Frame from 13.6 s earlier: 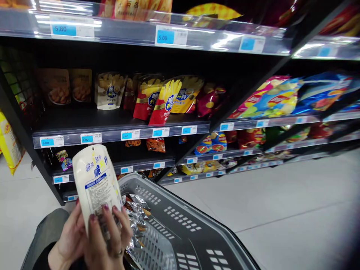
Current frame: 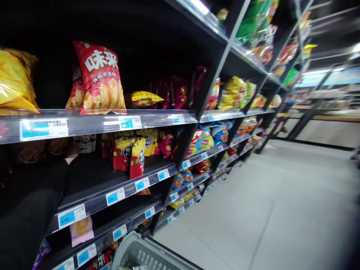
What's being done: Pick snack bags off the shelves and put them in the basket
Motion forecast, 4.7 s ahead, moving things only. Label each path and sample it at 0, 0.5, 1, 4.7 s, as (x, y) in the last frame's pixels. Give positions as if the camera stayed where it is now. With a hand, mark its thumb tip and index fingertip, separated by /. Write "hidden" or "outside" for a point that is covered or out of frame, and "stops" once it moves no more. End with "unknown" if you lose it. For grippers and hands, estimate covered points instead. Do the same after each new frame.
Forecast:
white potato stick pouch: hidden (85, 149) outside outside

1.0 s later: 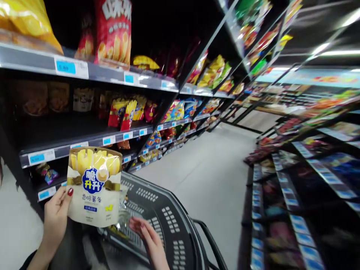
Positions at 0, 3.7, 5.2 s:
white potato stick pouch: (120, 181) (120, 181) (122, 192)
white potato stick pouch: (94, 186) (142, 195) (120, 187)
left hand: (71, 190)/(72, 189) (111, 210)/(112, 213) (108, 205)/(110, 206)
right hand: (139, 225)/(132, 221) (162, 194)/(161, 200) (127, 187)/(124, 183)

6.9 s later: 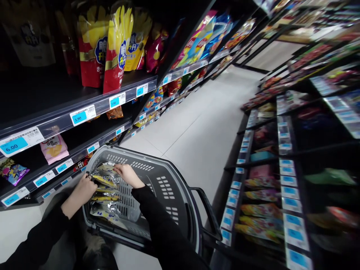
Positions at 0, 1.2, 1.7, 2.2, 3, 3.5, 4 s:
white potato stick pouch: (106, 175) (113, 172) stops
red potato stick pouch: (118, 50) (129, 45) (304, 153) (102, 263) (35, 265) outside (135, 222)
right hand: (113, 169)/(113, 171) (115, 59)/(130, 51) (201, 177)/(213, 146) outside/(110, 231) (130, 265)/(99, 240) (137, 254)/(124, 234) (150, 245)/(159, 209)

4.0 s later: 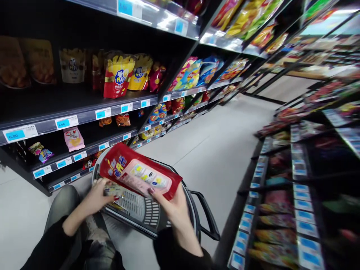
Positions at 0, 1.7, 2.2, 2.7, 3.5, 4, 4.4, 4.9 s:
red potato stick pouch: (139, 173) (112, 188) stops
red potato stick pouch: (118, 76) (118, 76) (118, 72) (130, 105) (97, 166) (73, 175) (108, 161) (136, 149)
left hand: (117, 195)/(116, 184) (95, 185)/(101, 184) (102, 163)/(101, 161) unknown
right hand: (148, 187)/(156, 172) (136, 137)/(135, 141) (106, 77)/(121, 69) (139, 110)/(139, 104) (114, 169)/(109, 158) (84, 216)/(85, 188) (105, 212)/(103, 191) (146, 165)/(149, 151)

